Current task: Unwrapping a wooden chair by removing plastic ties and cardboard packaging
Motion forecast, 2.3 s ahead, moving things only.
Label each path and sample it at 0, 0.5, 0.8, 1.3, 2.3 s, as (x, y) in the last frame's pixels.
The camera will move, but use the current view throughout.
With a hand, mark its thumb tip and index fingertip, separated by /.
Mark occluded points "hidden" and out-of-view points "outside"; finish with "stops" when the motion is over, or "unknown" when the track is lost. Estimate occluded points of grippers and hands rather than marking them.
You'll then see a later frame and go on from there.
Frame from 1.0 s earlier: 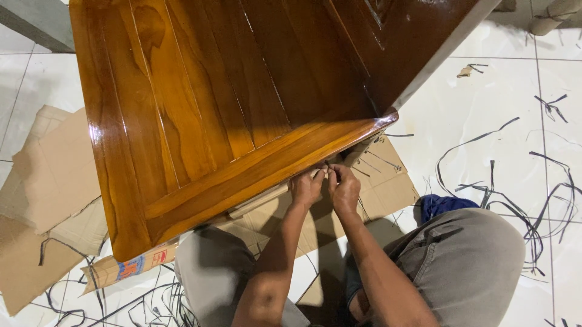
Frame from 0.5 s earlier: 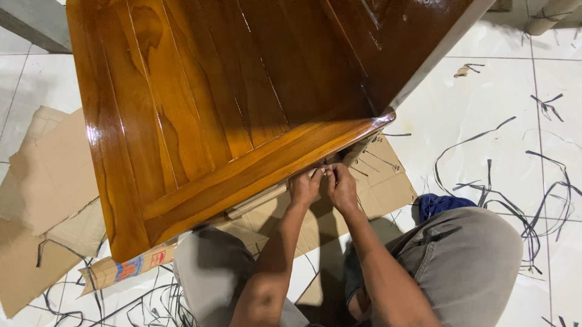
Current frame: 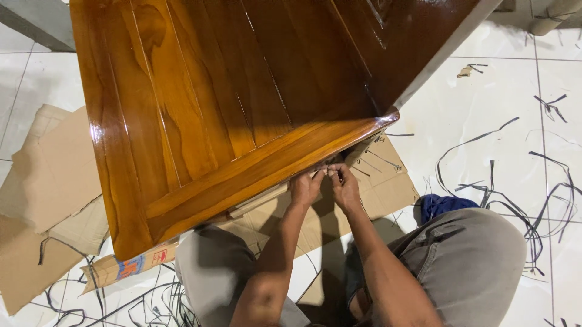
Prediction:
right hand: (332, 172)/(330, 169) (331, 174)/(330, 169) (330, 172)/(329, 168) (332, 176)/(331, 174) (333, 182)/(332, 184)

